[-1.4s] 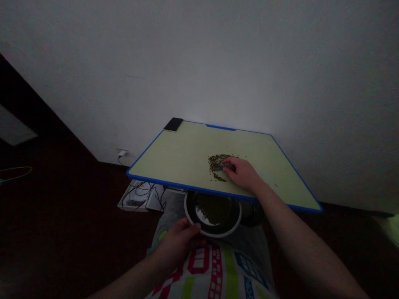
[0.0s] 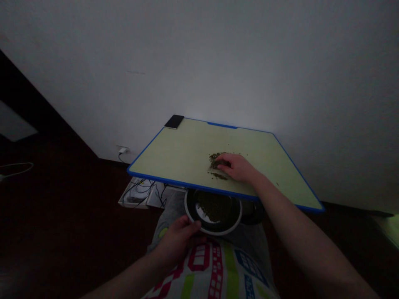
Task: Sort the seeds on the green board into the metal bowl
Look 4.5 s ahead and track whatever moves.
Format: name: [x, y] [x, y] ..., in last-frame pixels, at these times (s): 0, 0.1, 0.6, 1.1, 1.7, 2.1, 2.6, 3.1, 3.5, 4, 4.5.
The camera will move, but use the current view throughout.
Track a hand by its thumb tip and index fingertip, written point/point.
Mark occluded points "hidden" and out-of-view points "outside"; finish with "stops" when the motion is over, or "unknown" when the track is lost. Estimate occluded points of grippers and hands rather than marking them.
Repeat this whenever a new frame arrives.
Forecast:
clear plastic scraper: [215, 166] [214, 167] [217, 169] [229, 175] [215, 173] [209, 175] [209, 179] [209, 182] [208, 173] [206, 183] [243, 186]
right hand: [219, 167]/[215, 163] [218, 167]/[213, 163] [222, 170]/[217, 165] [232, 174]/[231, 170] [218, 173]/[217, 169] [214, 174]/[211, 169] [213, 178]/[208, 173] [213, 183]/[210, 178] [212, 174]/[209, 167] [209, 183]/[202, 180] [248, 184]/[243, 179]

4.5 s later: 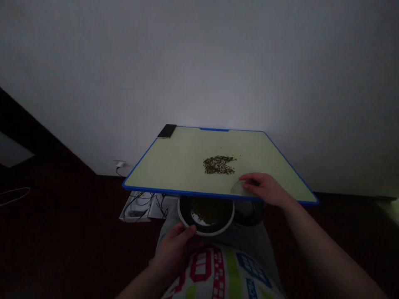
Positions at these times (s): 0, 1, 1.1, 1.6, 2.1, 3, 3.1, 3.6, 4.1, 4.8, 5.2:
metal bowl of green beans: [206, 212] [184, 203] stops
metal bowl of white grains: [247, 212] [247, 212] [247, 212] [247, 212] [247, 212] [241, 217] [240, 221] [237, 226] stops
clear plastic scraper: [239, 188] [246, 179] [246, 179] [247, 179] [246, 180] [247, 179] [247, 180] [246, 173] [242, 165] [240, 166] [239, 167]
left hand: [198, 227]/[196, 222] [181, 214]/[179, 213] [181, 213]/[178, 214] [165, 204]/[163, 204] [223, 212]/[225, 216] [221, 219]/[222, 214] [219, 223]/[219, 219] [219, 232]/[222, 228] stops
right hand: [243, 185]/[238, 181] [250, 177]/[245, 172] [250, 177]/[245, 172] [250, 177]/[246, 172] [250, 178]/[245, 172] [250, 177]/[246, 172] [250, 177]/[246, 172] [248, 170]/[244, 166] [245, 164]/[243, 161] [245, 166]/[243, 164] [243, 167]/[241, 165]

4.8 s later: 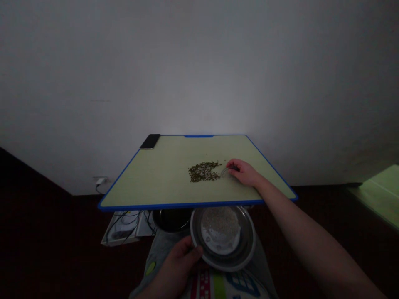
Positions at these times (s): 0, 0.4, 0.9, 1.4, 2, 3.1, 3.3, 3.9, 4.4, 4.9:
left hand: [206, 246]/[210, 241] [205, 247]/[208, 240] [199, 246]/[201, 239] [196, 245]/[199, 239] [194, 245]/[197, 240] [193, 245]/[194, 237] [192, 244]/[194, 237] [197, 245]/[200, 238] stops

